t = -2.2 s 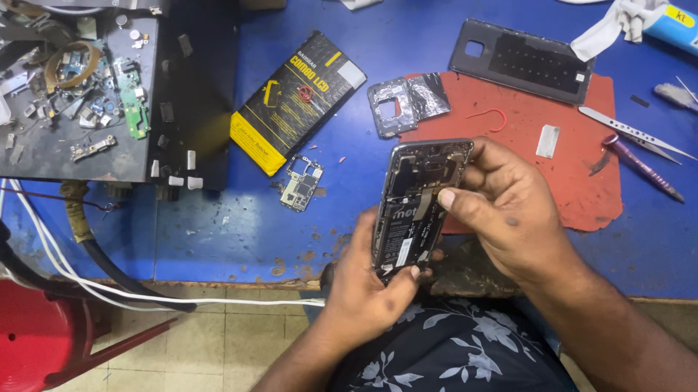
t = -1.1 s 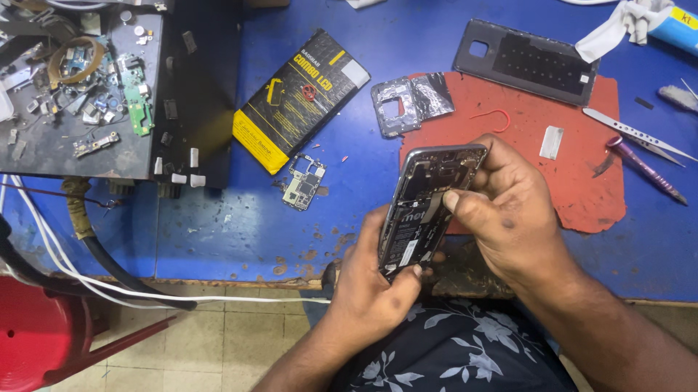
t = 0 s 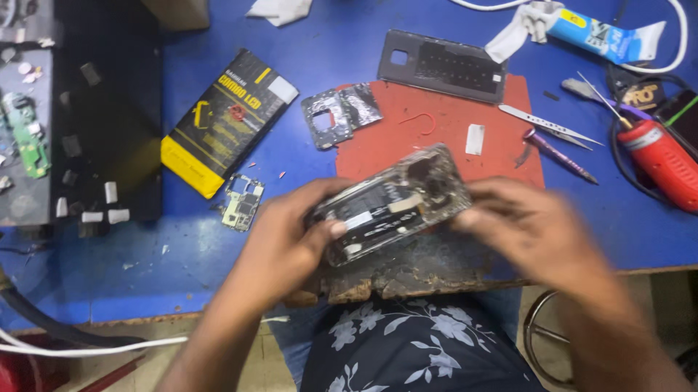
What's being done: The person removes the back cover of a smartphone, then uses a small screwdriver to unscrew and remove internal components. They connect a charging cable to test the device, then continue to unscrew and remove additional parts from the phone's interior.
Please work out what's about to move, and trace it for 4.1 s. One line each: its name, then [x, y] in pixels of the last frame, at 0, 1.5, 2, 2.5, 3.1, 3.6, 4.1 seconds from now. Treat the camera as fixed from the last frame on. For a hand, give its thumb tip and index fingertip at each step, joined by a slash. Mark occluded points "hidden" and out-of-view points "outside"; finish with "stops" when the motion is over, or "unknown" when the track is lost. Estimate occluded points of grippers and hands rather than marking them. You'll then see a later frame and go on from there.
opened smartphone: [390, 205] [408, 201] [410, 203] [410, 200] stops
purple screwdriver: [560, 157] [389, 229] [364, 236] hidden hidden hidden hidden
left hand: [345, 225]/[353, 188] [362, 254]/[346, 178] [363, 254]/[345, 175] [358, 258]/[340, 178] [360, 248]/[339, 172] [365, 250]/[340, 172] [364, 253]/[344, 178]
right hand: [475, 209]/[468, 189] [412, 246]/[412, 203] [396, 247]/[397, 214] [383, 269]/[358, 259] [390, 239]/[360, 235] [389, 237]/[361, 226] [393, 236]/[368, 218]

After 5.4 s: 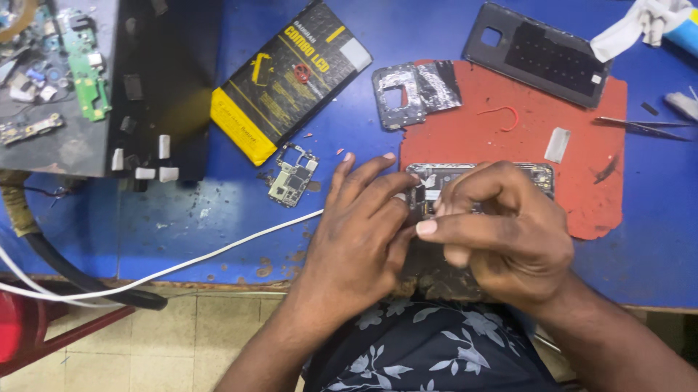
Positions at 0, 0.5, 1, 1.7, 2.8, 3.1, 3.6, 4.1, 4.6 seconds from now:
purple screwdriver: hidden hidden hidden [444, 218] [438, 204] [437, 200] [436, 196] hidden hidden
right hand: [443, 234]/[427, 223] [445, 236]/[425, 215] [452, 223]/[422, 202] [466, 215]/[472, 188] [474, 205]/[437, 185] [467, 194]/[441, 179] [457, 197]/[441, 177] [457, 206]/[454, 182] [459, 197]/[447, 172]

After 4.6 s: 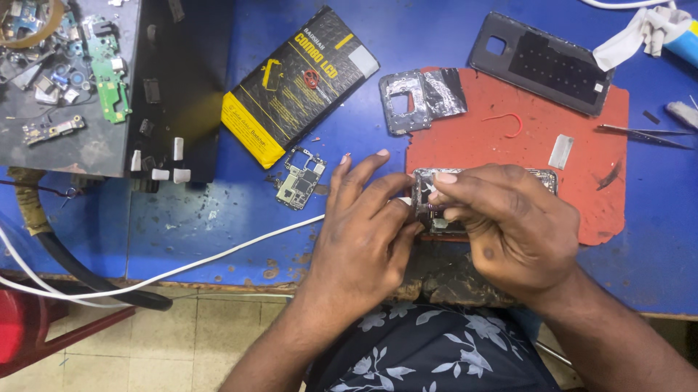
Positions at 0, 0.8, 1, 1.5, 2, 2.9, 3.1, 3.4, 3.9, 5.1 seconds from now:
purple screwdriver: hidden hidden [425, 202] hidden hidden [443, 186] [442, 189] hidden hidden hidden
left hand: [411, 226]/[408, 217] [408, 228]/[412, 214] [409, 229]/[410, 216] [407, 228]/[408, 218] [410, 227]/[404, 218] [403, 221]/[404, 209] [402, 220]/[404, 209] [401, 216]/[404, 208] [387, 220]/[401, 203] [404, 215]/[401, 208]
right hand: [462, 201]/[451, 175] [446, 207]/[422, 195] [439, 210]/[426, 189] [444, 203]/[424, 187] [456, 205]/[439, 185] [453, 177]/[455, 150] [454, 181]/[452, 154] [436, 215]/[422, 199] [463, 196]/[426, 180] [464, 191]/[447, 165]

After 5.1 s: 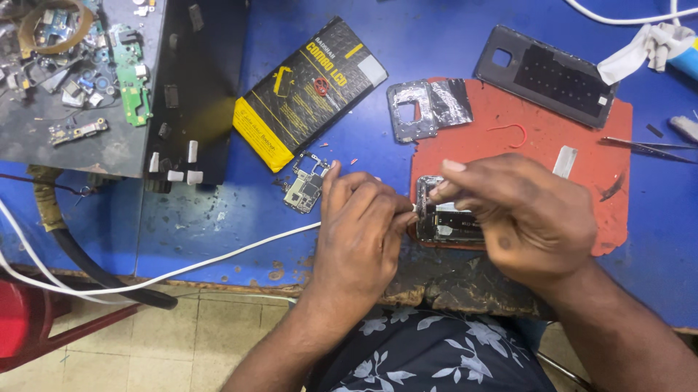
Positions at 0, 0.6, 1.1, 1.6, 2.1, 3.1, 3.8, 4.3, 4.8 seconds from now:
purple screwdriver: hidden [454, 166] [433, 176] hidden hidden [432, 174] [467, 198] [459, 168] hidden
left hand: [408, 216]/[405, 209] [415, 229]/[417, 215] [413, 232]/[418, 218] [409, 234]/[416, 219] [410, 232]/[417, 217] [409, 230]/[416, 217] [411, 220]/[404, 207] [398, 221]/[405, 207] [393, 220]/[403, 207]
right hand: [467, 192]/[451, 166] [467, 152]/[463, 137] [458, 167]/[441, 150] [446, 170]/[420, 144] [440, 167]/[423, 145] [459, 168]/[430, 141] [459, 195]/[459, 152] [479, 162]/[464, 120] [443, 178]/[432, 158]

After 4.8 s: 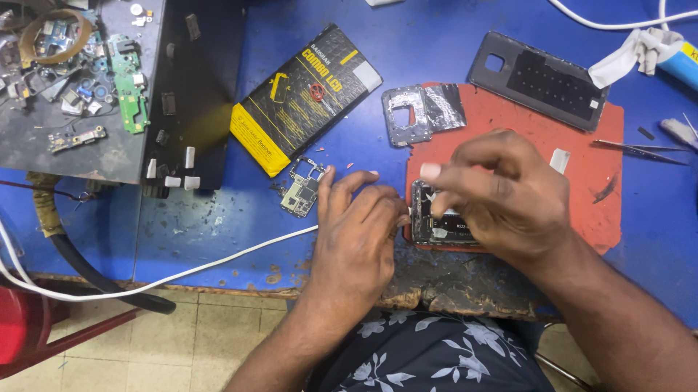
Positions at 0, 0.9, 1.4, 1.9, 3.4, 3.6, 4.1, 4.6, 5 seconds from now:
purple screwdriver: hidden hidden [439, 176] [431, 178] hidden hidden [491, 164] [640, 95] [634, 105]
black motherboard cover with foil: [423, 113] [423, 113] [423, 113] [423, 113] [423, 113] [423, 113] [423, 113] [382, 101] [436, 93]
left hand: [392, 223]/[402, 210] [389, 223]/[398, 212] [398, 211]/[397, 204] [407, 184]/[402, 179] [403, 144]/[401, 137] [407, 157]/[398, 150] [431, 185]/[430, 168] [447, 130]/[462, 123] [432, 123]/[434, 113]
right hand: [441, 181]/[430, 161] [462, 175]/[433, 159] [449, 167]/[434, 145] [461, 174]/[432, 142] [454, 182]/[433, 158] [464, 181]/[442, 151] [495, 158]/[501, 127] [617, 102]/[669, 58] [626, 114]/[677, 74]

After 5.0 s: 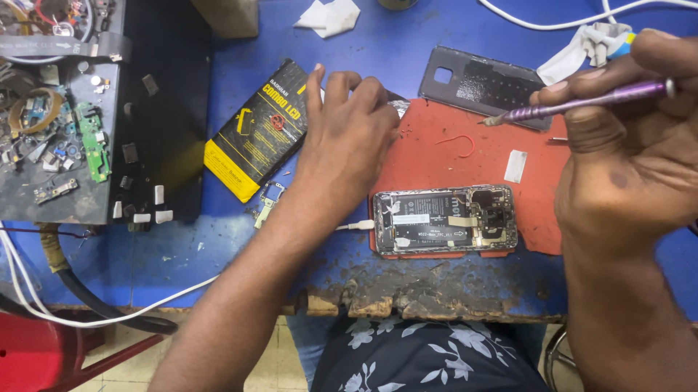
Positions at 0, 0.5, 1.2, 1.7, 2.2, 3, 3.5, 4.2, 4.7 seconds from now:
purple screwdriver: [578, 105] [539, 118] [433, 207] [470, 191] [528, 170] [518, 173] [509, 180] [512, 177] [443, 214]
black motherboard cover with foil: [397, 107] [389, 112] [377, 125] stops
left hand: [392, 137]/[393, 127] [383, 123]/[386, 115] [372, 226]/[370, 211] [389, 211]/[383, 208] [414, 140]/[413, 127] [388, 180]/[389, 165] [394, 226]/[390, 224] [396, 223]/[390, 221] [383, 230]/[384, 214]
right hand: [571, 114]/[615, 69] [554, 124]/[596, 79] [431, 202]/[436, 183] [470, 185]/[488, 160] [525, 164]/[565, 142] [516, 172]/[555, 151] [505, 178]/[541, 156] [503, 177]/[539, 145] [439, 211]/[449, 185]

